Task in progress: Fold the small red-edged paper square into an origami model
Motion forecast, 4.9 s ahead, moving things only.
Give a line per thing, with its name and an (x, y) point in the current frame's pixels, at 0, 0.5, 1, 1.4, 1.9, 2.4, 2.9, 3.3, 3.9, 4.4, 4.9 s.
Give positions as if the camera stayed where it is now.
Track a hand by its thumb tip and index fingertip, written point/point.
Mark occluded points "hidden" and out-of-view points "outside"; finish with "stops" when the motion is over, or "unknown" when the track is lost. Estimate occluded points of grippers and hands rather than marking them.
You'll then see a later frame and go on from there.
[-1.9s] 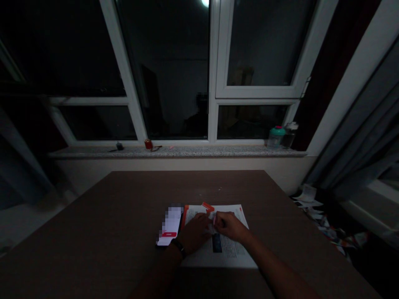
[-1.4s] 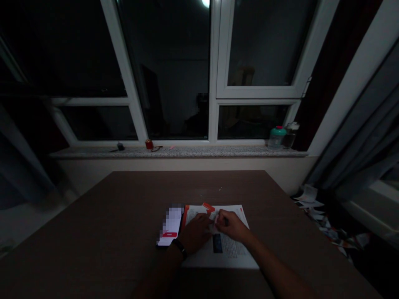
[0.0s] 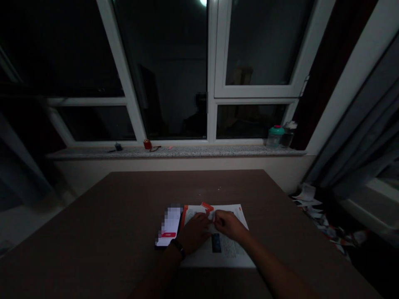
small red-edged printed paper: (210, 216) (212, 219) (211, 220) (212, 222) (209, 224) (210, 228) stops
left hand: (208, 236)/(214, 224) (211, 238)/(214, 229) (211, 241)/(211, 231) (211, 242)/(211, 233) (208, 230)/(210, 222) (205, 226)/(207, 224) (211, 230)/(212, 228) (209, 229)/(213, 226) (208, 227)/(213, 228) (209, 227)/(213, 230) (208, 227)/(213, 232)
right hand: (219, 225)/(219, 226) (219, 229)/(218, 230) (221, 230)/(219, 230) (219, 218)/(219, 221) (223, 213)/(221, 213) (215, 225)/(217, 223) (219, 221)/(216, 219) (217, 226)/(214, 217) (217, 225)/(213, 217) (216, 224)/(213, 218) (216, 223)/(215, 215)

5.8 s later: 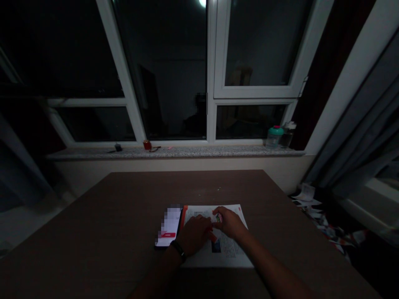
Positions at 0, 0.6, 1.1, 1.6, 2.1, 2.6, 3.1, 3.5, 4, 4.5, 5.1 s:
right hand: (214, 225)/(214, 215) (219, 221)/(215, 215) (217, 230)/(214, 230) (218, 229)/(214, 230) (217, 230)/(215, 231) (221, 219)/(216, 209) (219, 216)/(212, 208) (223, 223)/(212, 214) (222, 221)/(215, 214) (226, 228)/(214, 225) (223, 224)/(216, 214)

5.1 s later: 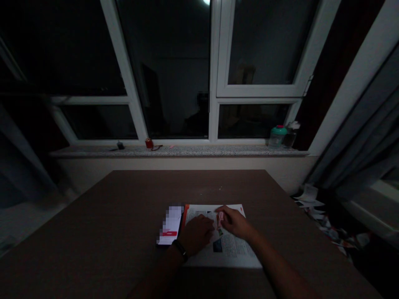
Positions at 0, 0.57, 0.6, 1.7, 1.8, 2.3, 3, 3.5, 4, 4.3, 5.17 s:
small red-edged printed paper: (216, 228) (216, 228) (216, 228) (216, 227) (217, 228) (215, 222) (214, 222) (212, 221) (212, 222) (212, 219) (219, 225)
left hand: (210, 232)/(215, 233) (210, 234)/(211, 234) (210, 234)/(211, 234) (210, 234)/(214, 235) (211, 234)/(215, 233) (210, 231)/(214, 222) (216, 236)/(214, 217) (209, 221)/(209, 225) (214, 234)/(213, 221) (210, 223)/(212, 217) (212, 218)/(214, 212)
right hand: (224, 223)/(217, 214) (221, 224)/(220, 222) (221, 224)/(220, 223) (221, 216)/(220, 219) (221, 213)/(220, 216) (224, 214)/(224, 213) (221, 211)/(224, 211) stops

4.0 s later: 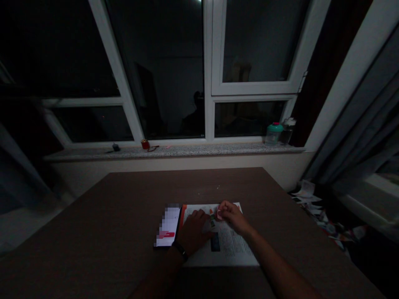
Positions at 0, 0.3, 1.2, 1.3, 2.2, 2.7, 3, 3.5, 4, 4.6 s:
small red-edged printed paper: (211, 221) (210, 219) (217, 224) (216, 229) (214, 225) (215, 225) (216, 225) (215, 228) stops
left hand: (213, 233)/(211, 220) (208, 223)/(210, 216) (209, 217)/(212, 212) (204, 211)/(207, 215) (209, 233)/(215, 220) (210, 236)/(215, 223) (211, 238)/(216, 226) (210, 238)/(213, 226) (210, 239)/(216, 223) (211, 239)/(214, 228)
right hand: (219, 212)/(221, 212) (220, 208)/(224, 209) (219, 210)/(223, 211) (216, 214)/(220, 214) (224, 212)/(226, 215) (219, 210)/(221, 217) (220, 210)/(221, 216) (217, 217)/(218, 217) (219, 220)/(218, 212) (218, 221)/(215, 215)

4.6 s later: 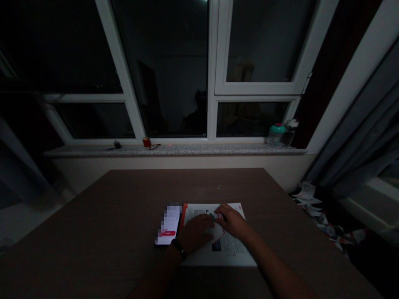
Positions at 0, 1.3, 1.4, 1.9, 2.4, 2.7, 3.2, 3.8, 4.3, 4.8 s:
right hand: (218, 220)/(216, 215) (218, 217)/(216, 214) (219, 216)/(217, 212) (219, 216)/(216, 212) (220, 216)/(215, 208) (219, 216)/(214, 209) (220, 216)/(216, 207) (219, 217)/(214, 209) (220, 213)/(219, 212) (219, 217)/(219, 216)

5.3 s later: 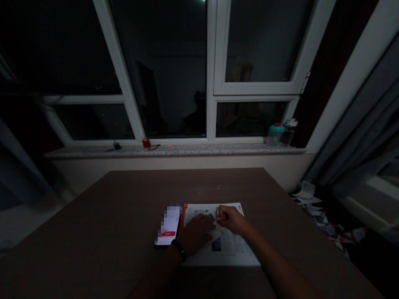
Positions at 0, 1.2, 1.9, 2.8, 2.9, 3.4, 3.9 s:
right hand: (220, 223)/(221, 220) (221, 225)/(223, 222) (219, 215)/(221, 217) (219, 214)/(221, 217) (219, 212)/(220, 215) (219, 217)/(221, 218) (222, 209)/(222, 211)

